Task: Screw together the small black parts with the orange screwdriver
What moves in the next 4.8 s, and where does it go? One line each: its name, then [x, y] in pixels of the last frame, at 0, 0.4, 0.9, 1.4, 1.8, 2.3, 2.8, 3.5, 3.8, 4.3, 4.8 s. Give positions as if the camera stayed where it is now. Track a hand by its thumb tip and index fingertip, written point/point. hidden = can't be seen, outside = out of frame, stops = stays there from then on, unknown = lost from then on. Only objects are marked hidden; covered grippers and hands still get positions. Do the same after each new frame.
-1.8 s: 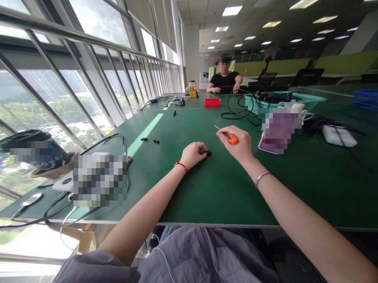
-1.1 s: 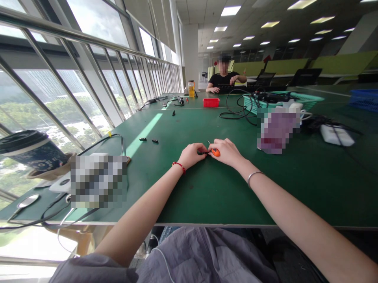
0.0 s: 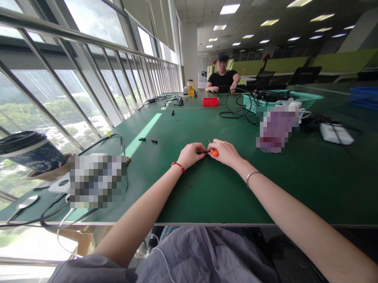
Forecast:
orange screwdriver: [214, 152] [214, 152] [219, 141] [229, 136] [226, 137] [224, 136] [222, 134] [226, 140] [221, 132] [219, 132] [223, 137]
right hand: [210, 153]/[209, 153] [211, 153]/[209, 153] [217, 147]/[212, 142] [222, 133]/[228, 139] [220, 135]/[225, 141] [218, 137]/[222, 129] [215, 140]/[217, 128] [214, 133]/[220, 132] [214, 138]/[219, 124] [215, 139]/[218, 129] [215, 138]/[217, 131]

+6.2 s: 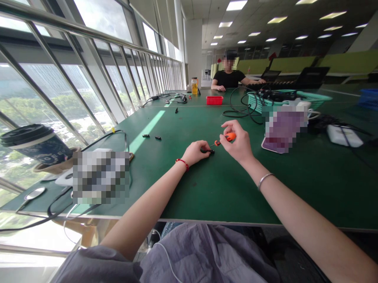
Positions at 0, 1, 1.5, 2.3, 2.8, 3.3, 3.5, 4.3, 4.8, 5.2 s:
orange screwdriver: [226, 139] [231, 128] [227, 137] [225, 140] [221, 141] [235, 138] [233, 139] [231, 140] stops
right hand: [222, 137]/[223, 130] [225, 136]/[226, 124] [220, 135]/[226, 140] [215, 138]/[219, 139] [212, 142]/[214, 140] [227, 138]/[228, 144] [225, 139]/[226, 145] [220, 133]/[224, 133] [217, 135]/[223, 130] [219, 137]/[226, 123]

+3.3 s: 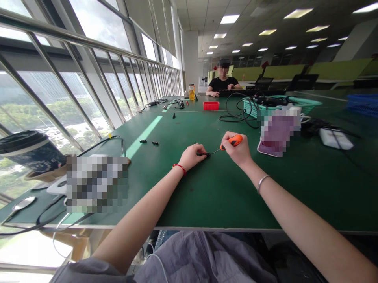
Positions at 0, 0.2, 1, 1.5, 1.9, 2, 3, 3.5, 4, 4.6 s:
right hand: [223, 142]/[225, 148] [222, 143]/[223, 149] [217, 138]/[221, 137] [213, 140]/[219, 135] [216, 141]/[222, 128] [215, 141]/[221, 132] [215, 138]/[220, 134] [215, 138]/[220, 136] stops

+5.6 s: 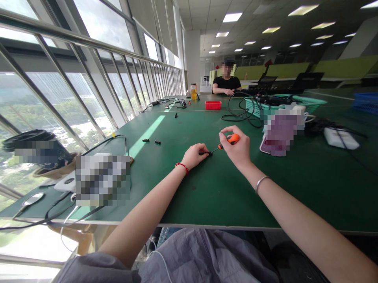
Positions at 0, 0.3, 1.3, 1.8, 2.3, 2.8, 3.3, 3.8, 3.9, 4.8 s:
right hand: [221, 135]/[222, 136] [218, 137]/[226, 125] [220, 135]/[225, 128] [220, 136]/[227, 126] [219, 136]/[223, 132] [220, 135]/[223, 136] [219, 136]/[222, 138] [222, 133]/[225, 138] [222, 136]/[223, 134] [216, 138]/[219, 138]

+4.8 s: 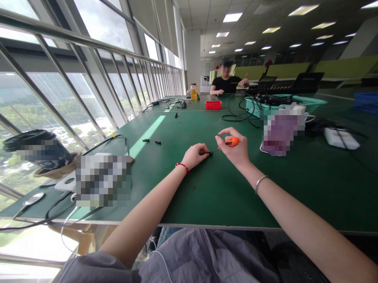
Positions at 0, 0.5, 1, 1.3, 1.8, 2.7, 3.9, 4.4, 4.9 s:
orange screwdriver: [229, 143] [229, 143] [226, 144] [228, 142] [240, 132] [217, 152] [228, 146] stops
small black part: [206, 153] [206, 154] [206, 153] [206, 153] [206, 153] [206, 153] [206, 153] [157, 144] [158, 148]
left hand: [207, 155]/[207, 155] [208, 155]/[207, 155] [207, 155]/[207, 155] [207, 155]/[207, 155] [208, 155]/[208, 155] [207, 155]/[207, 155] [210, 156]/[209, 156] [160, 148]/[158, 148] [161, 148]/[157, 149]
right hand: [216, 139]/[220, 138] [218, 138]/[223, 131] [216, 140]/[220, 132] [219, 139]/[218, 140] [230, 129]/[230, 131] [212, 155]/[211, 153] [223, 148]/[221, 147] stops

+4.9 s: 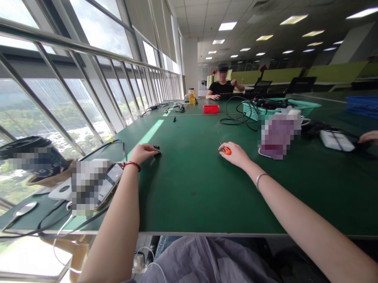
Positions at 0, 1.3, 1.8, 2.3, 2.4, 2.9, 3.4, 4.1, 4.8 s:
orange screwdriver: [226, 150] [225, 148] [235, 137] [223, 146] [224, 146] [223, 147] [223, 148] [221, 145] [215, 142]
small black part: [157, 153] [189, 155] [206, 159] stops
left hand: [160, 153]/[156, 154] [191, 157]/[188, 156] [208, 161]/[206, 161] stops
right hand: [222, 154]/[220, 152] [219, 151]/[218, 149] [227, 134]/[232, 140] [214, 146]/[220, 151] [214, 146]/[220, 151] [212, 145]/[219, 150] [214, 150]/[215, 143] [212, 147]/[216, 139] [211, 150]/[213, 137]

